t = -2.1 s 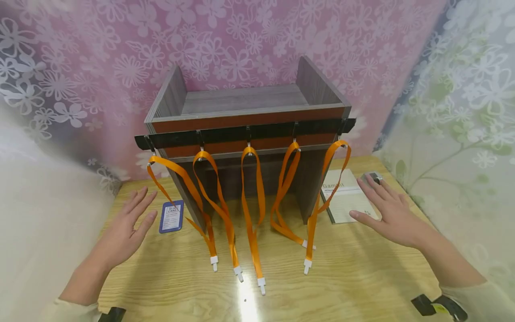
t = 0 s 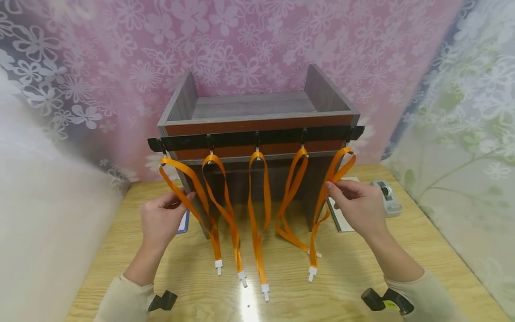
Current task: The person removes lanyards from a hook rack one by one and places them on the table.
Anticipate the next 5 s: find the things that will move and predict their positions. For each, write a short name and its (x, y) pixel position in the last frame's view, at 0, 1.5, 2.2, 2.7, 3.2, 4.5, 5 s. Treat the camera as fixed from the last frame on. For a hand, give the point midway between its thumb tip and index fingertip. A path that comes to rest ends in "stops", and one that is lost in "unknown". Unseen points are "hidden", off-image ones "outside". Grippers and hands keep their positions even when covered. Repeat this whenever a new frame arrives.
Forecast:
orange lanyard with white clip: (323, 195) (375, 193) (379, 213) (381, 228) (370, 236) (361, 243) (359, 243)
right hand: (331, 187) (390, 184) (386, 212) (386, 227) (374, 239) (364, 252) (363, 237)

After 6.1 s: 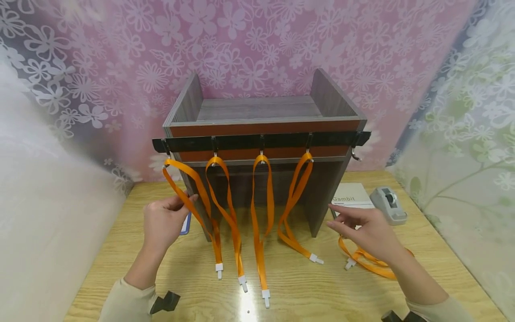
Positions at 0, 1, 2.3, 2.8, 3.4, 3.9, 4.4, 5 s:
orange lanyard with white clip: (291, 203) (291, 203) (293, 200) (309, 194) (338, 183) (357, 200) (363, 216) (352, 234)
right hand: (333, 216) (304, 201) (297, 206) (314, 203) (340, 191) (363, 207) (367, 223) (358, 240)

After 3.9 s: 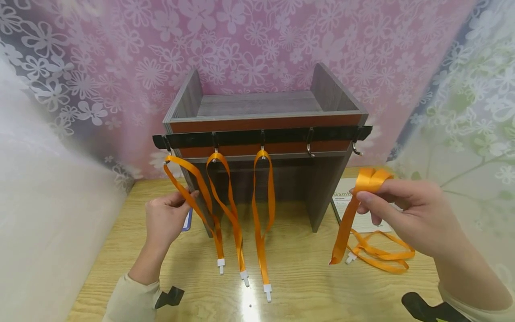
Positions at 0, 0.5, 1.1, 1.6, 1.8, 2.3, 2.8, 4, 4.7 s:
orange lanyard with white clip: (358, 195) (367, 212) (357, 231) (346, 244) (345, 247) (339, 256) (336, 261) (325, 274) (325, 274)
right hand: (364, 203) (368, 218) (359, 235) (349, 244) (347, 246) (341, 252) (340, 260) (342, 253) (341, 241)

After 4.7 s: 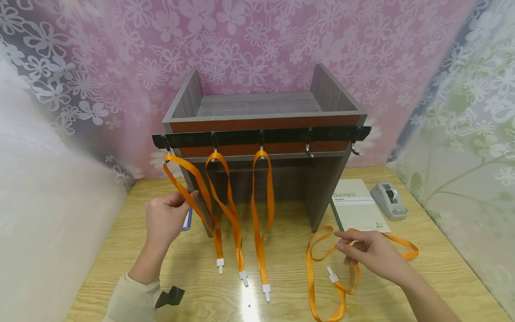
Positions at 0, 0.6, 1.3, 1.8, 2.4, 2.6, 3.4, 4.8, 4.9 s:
orange lanyard with white clip: (261, 216) (261, 216) (261, 216) (261, 216) (261, 216) (261, 216) (251, 214) (263, 204) (271, 203)
right hand: (340, 241) (336, 228) (317, 217) (303, 213) (281, 210) (276, 210) (252, 213) (267, 210) (272, 208)

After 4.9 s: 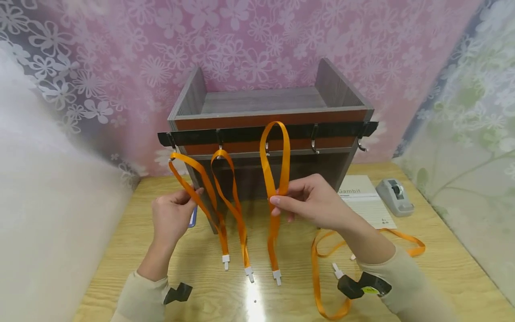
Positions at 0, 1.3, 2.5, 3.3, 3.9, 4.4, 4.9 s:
orange lanyard with white clip: (277, 200) (327, 213) (311, 242) (308, 256) (304, 249) stops
right hand: (278, 205) (333, 216) (318, 245) (312, 256) (319, 245) (317, 231) (310, 222)

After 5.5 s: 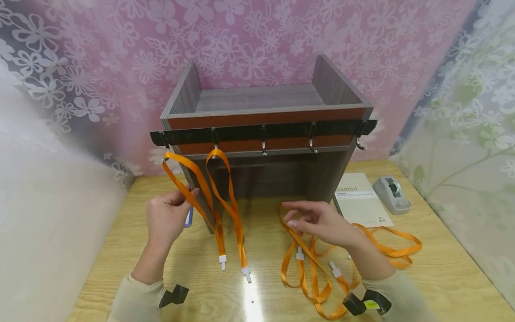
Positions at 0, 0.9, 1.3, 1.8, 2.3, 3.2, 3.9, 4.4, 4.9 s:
orange lanyard with white clip: (233, 210) (233, 210) (233, 210) (233, 210) (233, 210) (233, 203) (239, 197) (225, 191) (232, 182)
left hand: (204, 192) (202, 192) (202, 192) (202, 193) (179, 193) (234, 198) (246, 194) (235, 190) (245, 186)
right hand: (291, 216) (318, 198) (336, 200) (343, 186) (334, 185) stops

